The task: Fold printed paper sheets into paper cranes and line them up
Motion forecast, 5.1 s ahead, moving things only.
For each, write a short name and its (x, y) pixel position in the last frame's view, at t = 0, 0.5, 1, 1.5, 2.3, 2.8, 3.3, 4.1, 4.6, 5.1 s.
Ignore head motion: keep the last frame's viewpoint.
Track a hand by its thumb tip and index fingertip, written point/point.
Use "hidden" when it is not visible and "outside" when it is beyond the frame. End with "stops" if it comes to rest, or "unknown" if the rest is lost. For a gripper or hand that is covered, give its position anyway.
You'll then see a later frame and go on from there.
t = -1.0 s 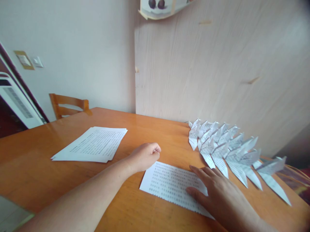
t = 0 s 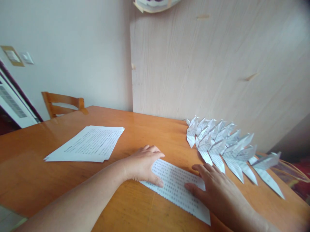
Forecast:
printed paper sheet: (174, 186) (177, 189) (178, 182) (181, 184) (172, 176) (172, 177) (173, 174) (169, 171) (170, 168) (175, 168)
left hand: (164, 189)/(167, 157) (164, 189)/(166, 156) (164, 175)/(170, 146) (165, 166)/(174, 166) (155, 155)/(161, 159) (147, 165)/(166, 170) unknown
right hand: (190, 182)/(192, 172) (196, 178)/(198, 183) (194, 177)/(197, 187) (209, 174)/(203, 187) (192, 184)/(182, 175) (191, 183)/(182, 174) (185, 195)/(180, 171) (199, 191)/(186, 176) (195, 176)/(195, 188) (194, 165)/(193, 170)

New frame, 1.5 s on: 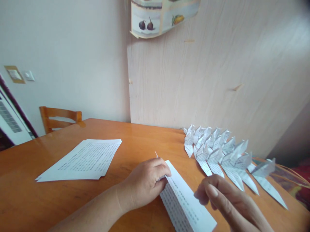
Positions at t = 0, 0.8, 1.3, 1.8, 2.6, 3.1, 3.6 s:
printed paper sheet: (180, 200) (171, 191) (171, 192) (172, 189) (168, 185) (168, 182) (173, 182)
left hand: (164, 179)/(173, 179) (153, 168)/(159, 173) (145, 180)/(165, 184) unknown
right hand: (206, 187)/(203, 202) (192, 198)/(182, 188) (192, 197)/(182, 187) (185, 212)/(180, 184) (200, 206)/(186, 190) (194, 189)/(195, 203) (193, 177)/(193, 182)

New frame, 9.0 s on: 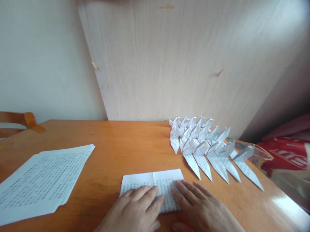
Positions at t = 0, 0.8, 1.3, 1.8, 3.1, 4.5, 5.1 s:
printed paper sheet: (156, 184) (157, 186) (157, 185) (157, 187) (160, 193) (161, 191) (160, 195)
left hand: (159, 221)/(164, 199) (163, 227)/(164, 201) (164, 226)/(164, 202) (160, 213)/(165, 191) (150, 210)/(164, 201) stops

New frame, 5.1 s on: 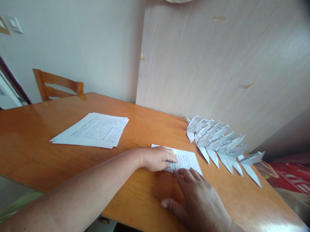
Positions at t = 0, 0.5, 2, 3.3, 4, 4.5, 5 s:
printed paper sheet: (179, 160) (180, 160) (180, 161) (178, 156) (166, 153) (174, 150) (179, 150)
left hand: (170, 166)/(180, 166) (177, 161)/(180, 163) (180, 150)/(179, 162) (176, 150)/(178, 148) (152, 124)/(153, 124) (166, 159)/(171, 148) (174, 144)/(175, 141)
right hand: (166, 199)/(174, 181) (157, 202)/(164, 177) (137, 207)/(150, 169) (203, 150)/(202, 157) (183, 174)/(182, 153) (191, 162)/(191, 170) (219, 145)/(204, 141)

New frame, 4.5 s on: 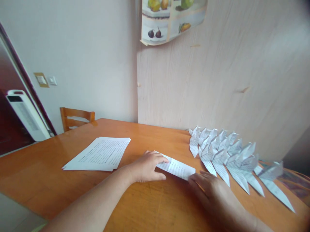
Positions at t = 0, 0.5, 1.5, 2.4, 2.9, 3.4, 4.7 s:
printed paper sheet: (173, 168) (176, 168) (174, 190) (177, 190) (174, 193) (170, 196) (167, 197)
left hand: (165, 179)/(170, 165) (168, 162)/(170, 158) (171, 190)/(175, 181) (171, 190)/(181, 182) (171, 191)/(176, 180) (171, 191)/(175, 175) (170, 191)/(174, 177)
right hand: (193, 181)/(194, 191) (217, 159)/(204, 155) (197, 173)/(195, 170) (192, 176)/(188, 174) (192, 182)/(188, 182) (194, 196)/(181, 187) (193, 202)/(180, 194)

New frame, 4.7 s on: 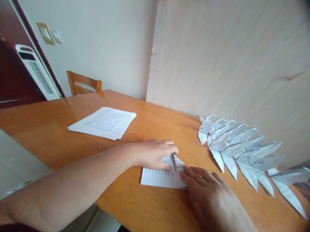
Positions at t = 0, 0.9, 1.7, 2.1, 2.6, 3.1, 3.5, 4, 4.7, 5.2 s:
left hand: (170, 170)/(178, 158) (170, 171)/(176, 157) (170, 171)/(178, 161) (169, 171)/(176, 159) (169, 171)/(173, 165) (169, 170)/(171, 165) (170, 166)/(171, 164) (169, 166)/(173, 163) (171, 165)/(174, 160) (178, 163)/(173, 155)
right hand: (194, 185)/(180, 175) (191, 192)/(179, 178) (188, 191)/(178, 178) (187, 191)/(178, 178) (190, 191)/(179, 177) (189, 191)/(178, 178) (189, 192)/(178, 177) (188, 192)/(178, 177) (186, 192)/(178, 177) (184, 190)/(177, 177)

